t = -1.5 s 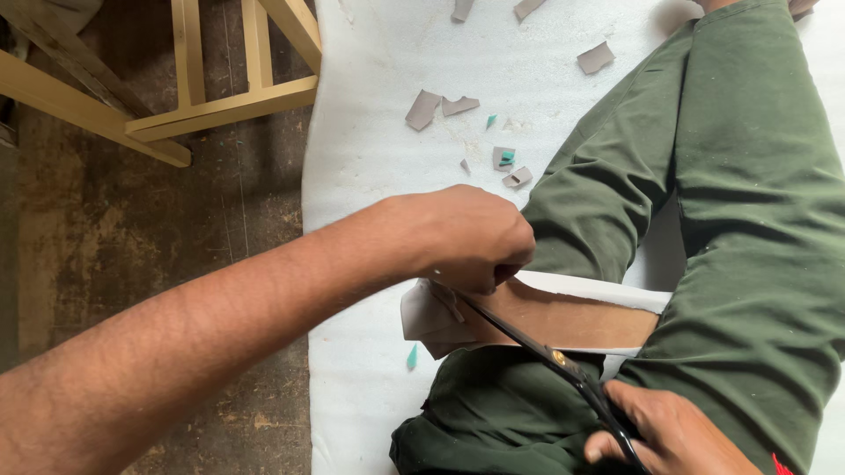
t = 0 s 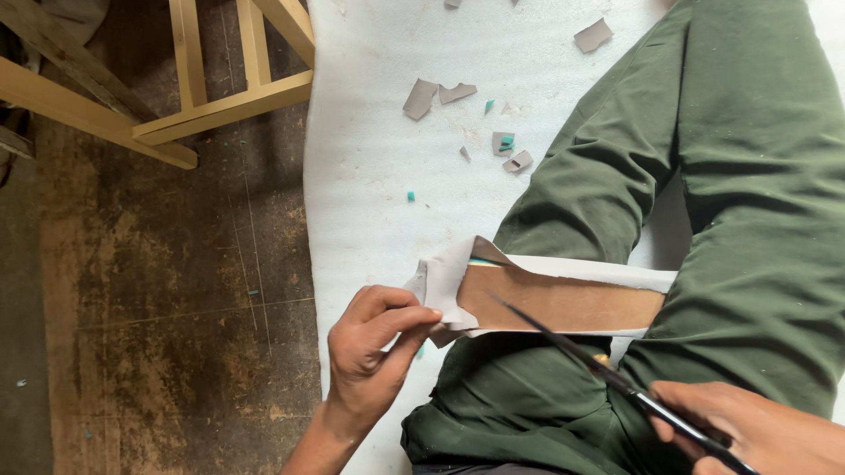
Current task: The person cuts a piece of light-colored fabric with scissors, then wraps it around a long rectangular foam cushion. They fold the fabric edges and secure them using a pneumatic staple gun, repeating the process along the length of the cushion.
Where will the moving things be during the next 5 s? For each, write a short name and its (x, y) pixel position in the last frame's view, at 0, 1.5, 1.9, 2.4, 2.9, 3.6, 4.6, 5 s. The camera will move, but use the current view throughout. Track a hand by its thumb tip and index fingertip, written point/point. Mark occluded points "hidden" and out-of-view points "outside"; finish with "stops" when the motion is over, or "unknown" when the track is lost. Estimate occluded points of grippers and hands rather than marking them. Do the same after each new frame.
black-handled tailor scissors: (605, 371) (593, 373) (591, 361) (573, 325) (555, 286) (547, 282) (608, 298) (596, 316)
long padded board wrapped in grey fabric: (561, 298) (545, 295) (541, 289) (538, 291) (534, 307) (527, 307) (533, 296) (533, 296)
left hand: (435, 328)/(437, 313) (411, 299)/(412, 296) (449, 336)/(455, 307) (439, 323)/(423, 321) (439, 323)/(429, 311) (439, 321)/(429, 310) (399, 270)/(393, 246) (452, 359)/(491, 355)
right hand: outside/(674, 438) (642, 472)/(647, 426) (647, 462)/(675, 409) (657, 423)/(663, 345) (637, 321)/(632, 285) (623, 318)/(631, 281) (698, 372)/(661, 308) (705, 390)/(667, 321)

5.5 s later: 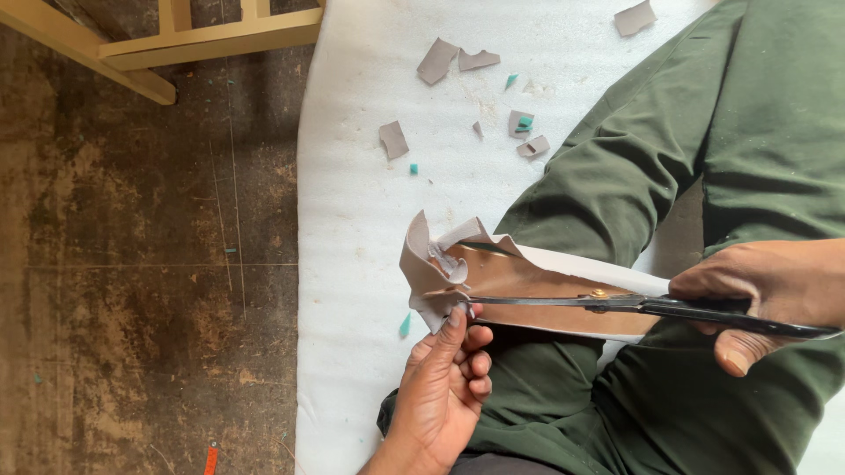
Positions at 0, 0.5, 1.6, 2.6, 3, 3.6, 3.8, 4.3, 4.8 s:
black-handled tailor scissors: (614, 303) (588, 302) (573, 308) (608, 307) (602, 312) (596, 322) (612, 316) (572, 312) (576, 311)
long padded board wrapped in grey fabric: (554, 286) (542, 288) (541, 289) (554, 276) (558, 275) (548, 267) stops
left hand: (452, 315)/(473, 318) (467, 323)/(471, 328) (484, 338)/(494, 341) (475, 329)/(485, 341) (522, 346)/(546, 339) (445, 295)/(439, 285) (424, 280)/(424, 272) (442, 283)/(448, 258) (443, 291)/(449, 270)
right hand: (730, 380)/(702, 324) (683, 370)/(670, 323) (661, 371)/(663, 329) (692, 386)/(683, 329) (664, 384)/(683, 342) (653, 404)/(660, 342) (668, 405)/(669, 338) (641, 380)/(635, 322) (644, 397)/(645, 324)

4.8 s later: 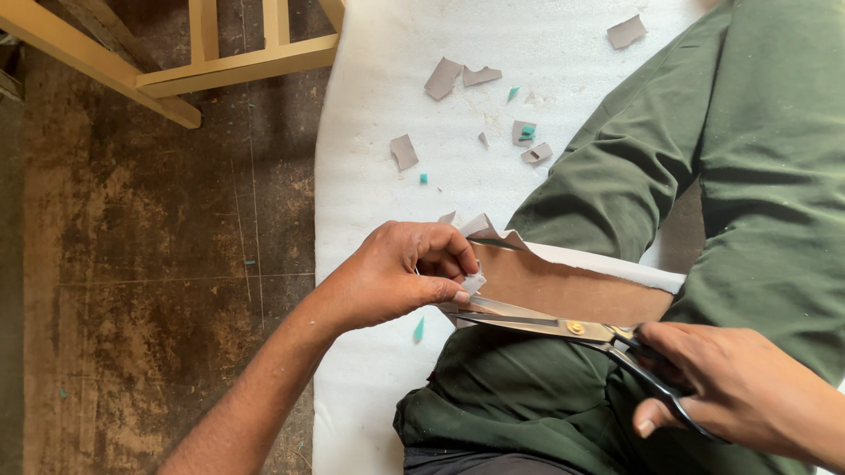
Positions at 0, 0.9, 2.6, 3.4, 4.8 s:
black-handled tailor scissors: (585, 331) outside outside stops
long padded board wrapped in grey fabric: (561, 284) (604, 308) (714, 223) outside (788, 311)
left hand: (460, 295)/(466, 276) (436, 212)/(413, 131) (485, 285)/(487, 227) (813, 296)/outside (734, 330)/(787, 271)
right hand: (651, 420)/(652, 349) outside (764, 291)/(799, 225) (699, 333)/(764, 261) (797, 307)/(761, 294)

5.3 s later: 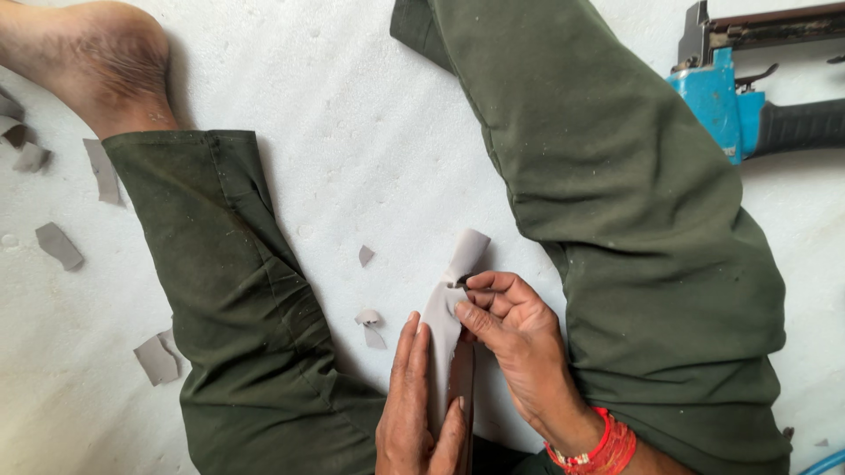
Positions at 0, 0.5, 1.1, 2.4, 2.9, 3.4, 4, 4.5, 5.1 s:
long padded board wrapped in grey fabric: (449, 359) (449, 357) (448, 359) (450, 368) (450, 372) (451, 374) (450, 373) (443, 380) (440, 381)
left hand: (451, 408)/(417, 328) (453, 403)/(421, 324) (453, 404)/(420, 323) (457, 403)/(425, 321) (457, 402)/(423, 322) (457, 405)/(423, 323) (465, 399)/(423, 321) (455, 304)/(462, 285) (453, 298)/(453, 293)
right hand: (464, 308)/(464, 289) (467, 306)/(462, 281) (464, 310)/(454, 306) (461, 305)/(465, 281) (459, 312)/(458, 292) (459, 308)/(458, 300) (463, 301)/(457, 317) (470, 305)/(458, 302) (464, 307)/(463, 298)

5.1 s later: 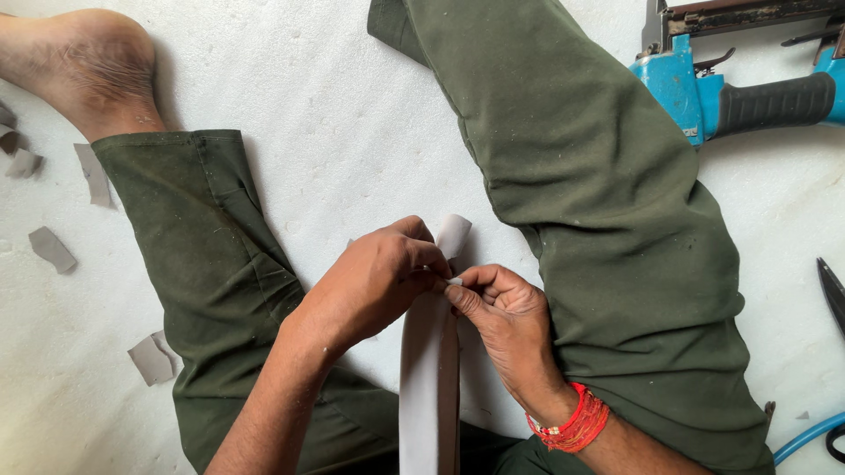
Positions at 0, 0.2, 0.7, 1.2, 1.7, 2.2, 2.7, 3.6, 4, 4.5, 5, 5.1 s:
long padded board wrapped in grey fabric: (429, 363) (428, 362) (428, 365) (429, 355) (430, 353) (429, 353) (430, 353) (434, 361) (435, 383) (434, 404) (419, 420) (423, 433)
left hand: (440, 281)/(441, 276) (441, 276)/(435, 277) (430, 273)/(428, 275) (470, 388)/(372, 256) (451, 378)/(389, 288) (449, 381)/(391, 289) (449, 381)/(394, 289) (448, 384)/(397, 298) (458, 371)/(402, 286) (446, 377)/(423, 284) outside/(376, 374) outside/(382, 393)
right hand: (453, 290)/(452, 281) (447, 294)/(448, 265) (449, 285)/(443, 276) (454, 272)/(452, 279) (457, 269)/(449, 278) (444, 283)/(452, 270) (447, 280)/(445, 264) (456, 268)/(444, 283) (456, 268)/(444, 284) (448, 270)/(437, 285) (430, 269)/(424, 282) (421, 273)/(417, 286)

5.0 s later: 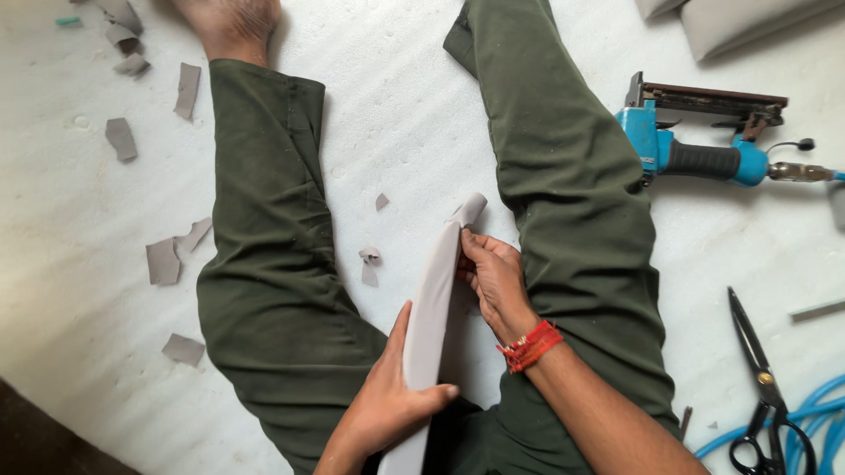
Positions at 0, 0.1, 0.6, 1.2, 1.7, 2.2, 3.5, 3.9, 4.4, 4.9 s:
long padded board wrapped in grey fabric: (425, 343) (425, 355) (461, 337) (452, 261) (449, 254) (438, 240) stops
left hand: (451, 380)/(405, 291) (447, 399)/(404, 309) (499, 395)/(403, 302) (442, 186)/(378, 145) (451, 169)/(366, 99) (371, 87)/(372, 68) (397, 91)/(371, 60) stops
right hand: (467, 233)/(458, 244) (459, 233)/(452, 245) (474, 181)/(453, 191) (397, 46)/(398, 64) (410, 58)/(403, 76) (400, 59)/(397, 77) (398, 67)/(397, 74) (394, 72)/(397, 59) (396, 72)/(396, 65) (400, 68)/(398, 79)

